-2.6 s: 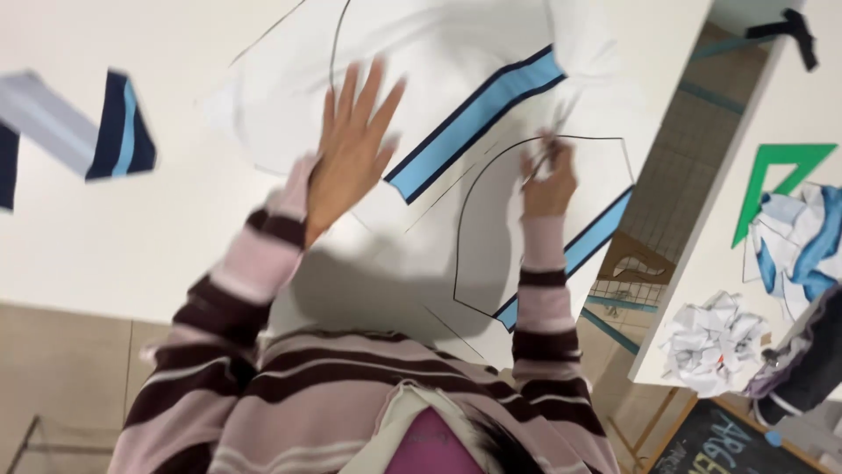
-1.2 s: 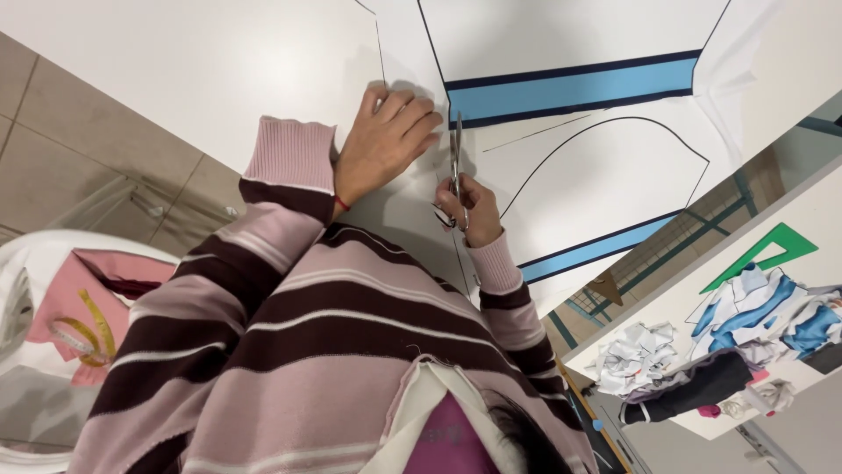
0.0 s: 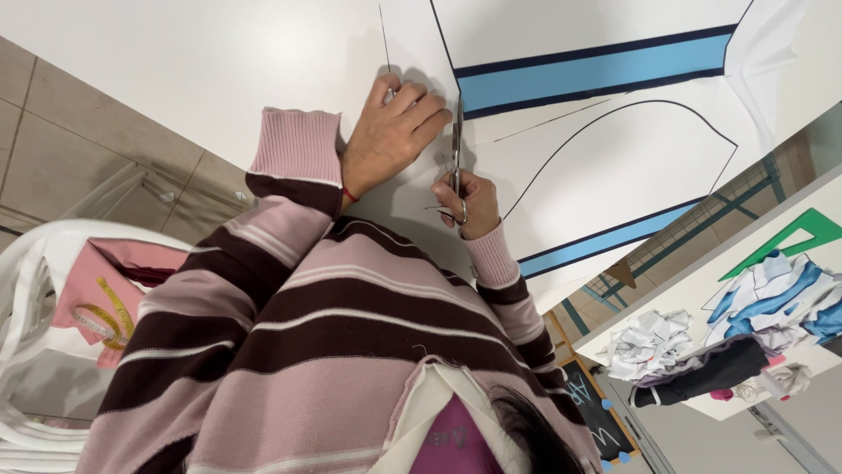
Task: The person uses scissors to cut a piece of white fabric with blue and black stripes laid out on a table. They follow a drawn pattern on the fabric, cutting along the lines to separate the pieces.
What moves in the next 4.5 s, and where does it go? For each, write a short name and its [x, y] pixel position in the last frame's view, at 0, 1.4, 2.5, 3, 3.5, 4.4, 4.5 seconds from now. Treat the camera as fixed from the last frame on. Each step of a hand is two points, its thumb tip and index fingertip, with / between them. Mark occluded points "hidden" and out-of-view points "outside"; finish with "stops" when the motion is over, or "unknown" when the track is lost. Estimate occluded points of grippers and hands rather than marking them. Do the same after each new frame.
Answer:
metal scissors: [457, 155] [464, 144] [491, 136] [491, 137] [487, 123] stops
left hand: [434, 126]/[445, 114] [438, 126]/[447, 114] [438, 135]/[455, 116] [438, 137]/[454, 121] [438, 145]/[454, 124] stops
right hand: [434, 185]/[441, 196] [442, 170]/[448, 186] [475, 173]/[488, 177] [475, 176]/[489, 181] [469, 161]/[481, 166] [472, 160]/[490, 166] [472, 157]/[489, 165]

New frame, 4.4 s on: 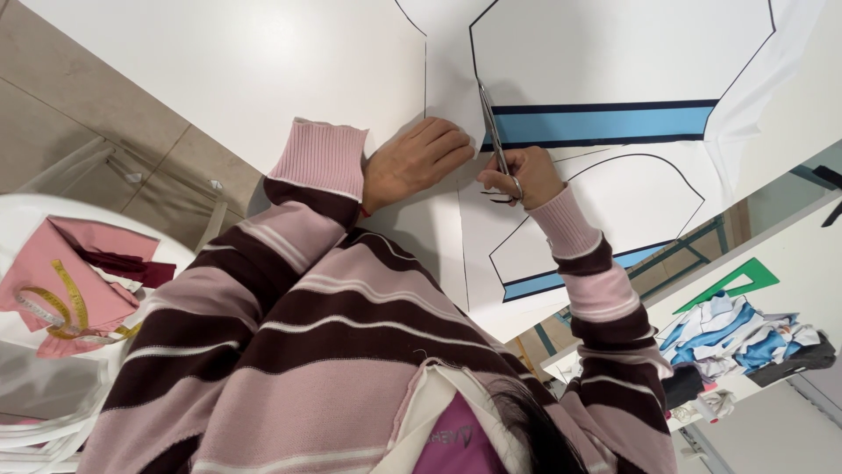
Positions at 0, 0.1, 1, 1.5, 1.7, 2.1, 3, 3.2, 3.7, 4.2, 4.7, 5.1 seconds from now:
metal scissors: [496, 142] [496, 139] [498, 126] [496, 116] [497, 116] [497, 117] [510, 165] [532, 180] [507, 200] [412, 203] [364, 175] [366, 168]
white patterned fabric with blue stripes: [589, 142] [591, 142] [594, 137] [595, 145] [594, 144] [594, 143] [592, 128] [570, 111] [526, 107] [484, 149] [475, 162] [474, 165]
left hand: [452, 163]/[471, 147] [454, 163]/[470, 148] [451, 170]/[469, 154] [452, 177]/[472, 164] [450, 178]/[466, 168] [452, 182]/[464, 173] outside [422, 5]/outside [341, 84]/[351, 2] [323, 137]/[372, 105] [335, 152]/[374, 100] [334, 154]/[373, 99]
right hand: [477, 177]/[492, 182] [478, 174]/[491, 182] [477, 163]/[494, 169] [475, 152]/[492, 163] [478, 152]/[494, 160] [479, 152]/[495, 160] [481, 180]/[489, 169] [499, 182]/[540, 163] [482, 193]/[522, 180] [385, 198]/[410, 186] [342, 185]/[347, 183] [336, 176]/[343, 185]

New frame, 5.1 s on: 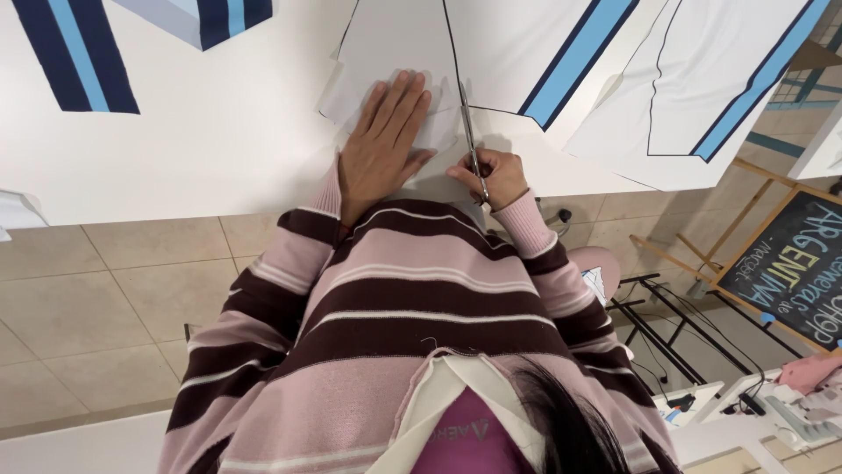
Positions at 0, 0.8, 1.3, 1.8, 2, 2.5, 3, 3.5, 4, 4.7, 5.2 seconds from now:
metal scissors: [471, 147] [473, 146] [473, 131] [474, 132] [476, 130] [474, 109] [475, 114] [475, 87] [477, 97] [470, 71] [469, 65]
white patterned fabric with blue stripes: [563, 68] [562, 68] [565, 66] [564, 60] [564, 60] [565, 56] [564, 56] [571, 45] [573, 45] [579, 22] [583, 23]
right hand: [449, 172]/[463, 175] [451, 175]/[462, 182] [455, 156]/[460, 165] [457, 160]/[466, 169] [460, 158]/[467, 170] [454, 137]/[461, 149] [455, 143]/[466, 155] [457, 116]/[465, 129] [458, 127]/[470, 138] [451, 101]/[462, 117] [454, 91]/[458, 114]

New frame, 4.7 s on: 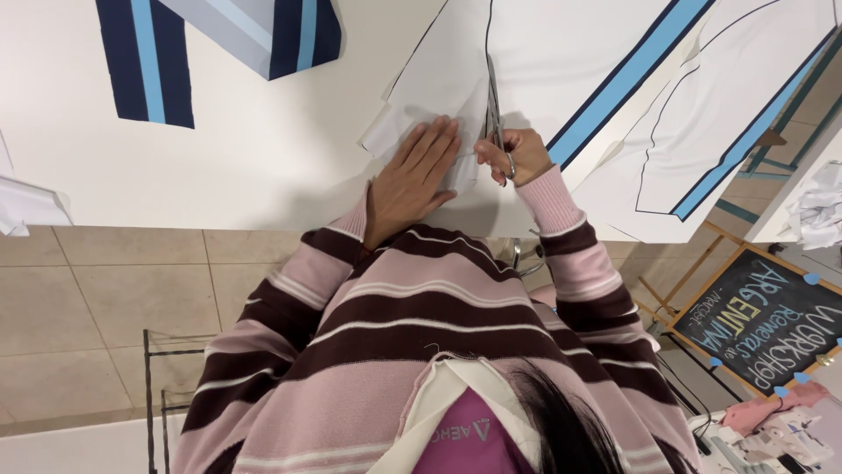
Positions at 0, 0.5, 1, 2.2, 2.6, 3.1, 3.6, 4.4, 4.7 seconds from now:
metal scissors: [496, 118] [497, 114] [498, 106] [521, 188] [476, 184] [483, 171] [486, 178] [533, 202] [478, 198]
white patterned fabric with blue stripes: [603, 92] [605, 93] [612, 94] [600, 114] [598, 121] [596, 122] [598, 123] [596, 126] [594, 129]
left hand: [452, 197]/[457, 136] [452, 199]/[459, 139] [454, 199]/[460, 141] [448, 184]/[469, 146] [439, 170]/[448, 155] [437, 172]/[447, 157] [440, 166]/[452, 156] [434, 164]/[458, 149] [436, 168]/[462, 151]
right hand: [476, 144]/[483, 158] [481, 135]/[481, 155] [478, 126]/[486, 147] [490, 208]/[527, 185] [464, 213]/[462, 202] [474, 199]/[472, 197] [475, 203]/[473, 198] [508, 219]/[520, 213] [469, 220]/[470, 222]

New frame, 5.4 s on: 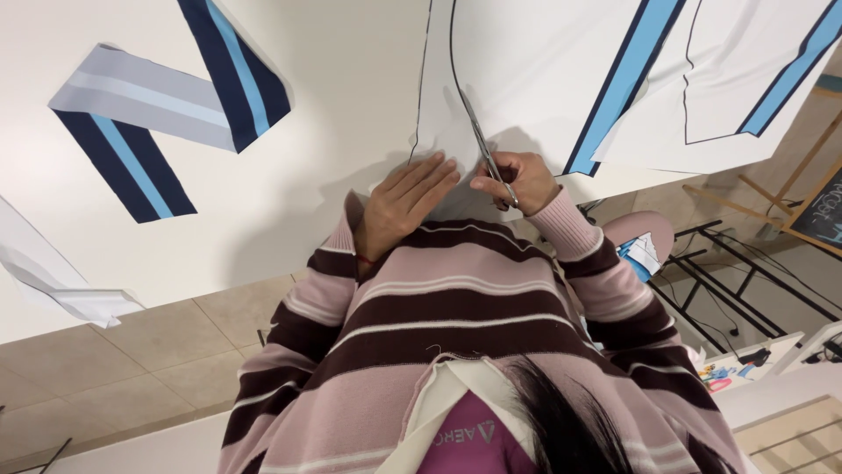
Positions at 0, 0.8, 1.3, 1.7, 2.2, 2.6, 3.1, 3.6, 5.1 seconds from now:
metal scissors: [484, 149] [486, 151] [482, 137] [482, 136] [481, 124] [479, 119] [479, 115] [523, 147] outside
white patterned fabric with blue stripes: [605, 86] [603, 85] [609, 80] [606, 78] [609, 78] [609, 74] [616, 71] [614, 25] outside
left hand: [438, 186]/[454, 170] [439, 185]/[454, 169] [441, 188]/[455, 171] [441, 186]/[456, 171] [442, 188]/[456, 174] [443, 188]/[456, 174] [438, 183]/[453, 169] [384, 190]/[389, 161] outside
right hand: [474, 184]/[482, 183] [473, 190]/[489, 192] [465, 172]/[484, 180] [465, 172]/[483, 180] [465, 160]/[478, 172] [460, 155]/[475, 165] [461, 150]/[475, 161] [496, 168]/[520, 137] outside

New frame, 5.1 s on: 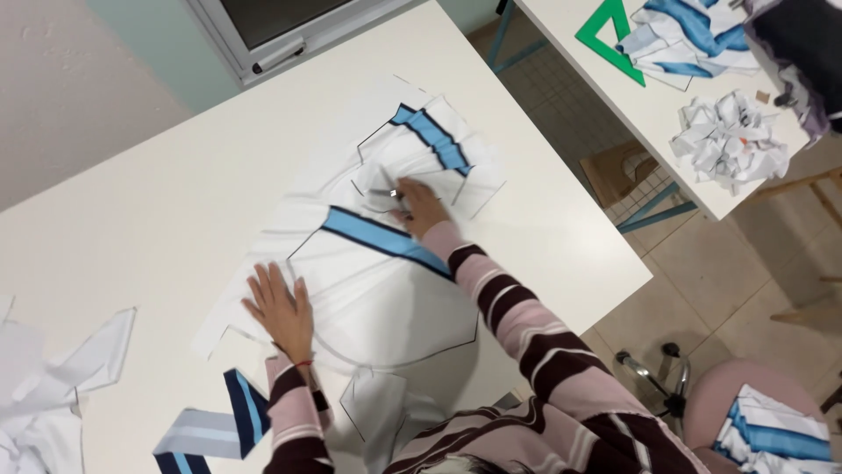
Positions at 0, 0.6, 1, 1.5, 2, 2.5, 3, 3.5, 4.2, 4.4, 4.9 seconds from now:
metal scissors: [392, 194] [467, 279] [480, 297] [456, 338] [443, 344] [433, 331] [432, 331] [426, 328] stops
white patterned fabric with blue stripes: [382, 250] [401, 208] [425, 234] [421, 253] [429, 255] [427, 253] [424, 254] [421, 252] stops
left hand: [295, 282]/[266, 265] [346, 355]/[331, 330] [382, 381]/[378, 359] [392, 340]/[376, 332] [395, 350]/[390, 345] [403, 353]/[402, 352] stops
right hand: [392, 212]/[398, 182] [462, 302]/[471, 275] [476, 320]/[481, 290] [461, 361]/[455, 342] [453, 364]/[455, 359] [438, 354]/[447, 348] [441, 357]/[449, 352] [433, 353]/[443, 352] [424, 352]/[433, 351] stops

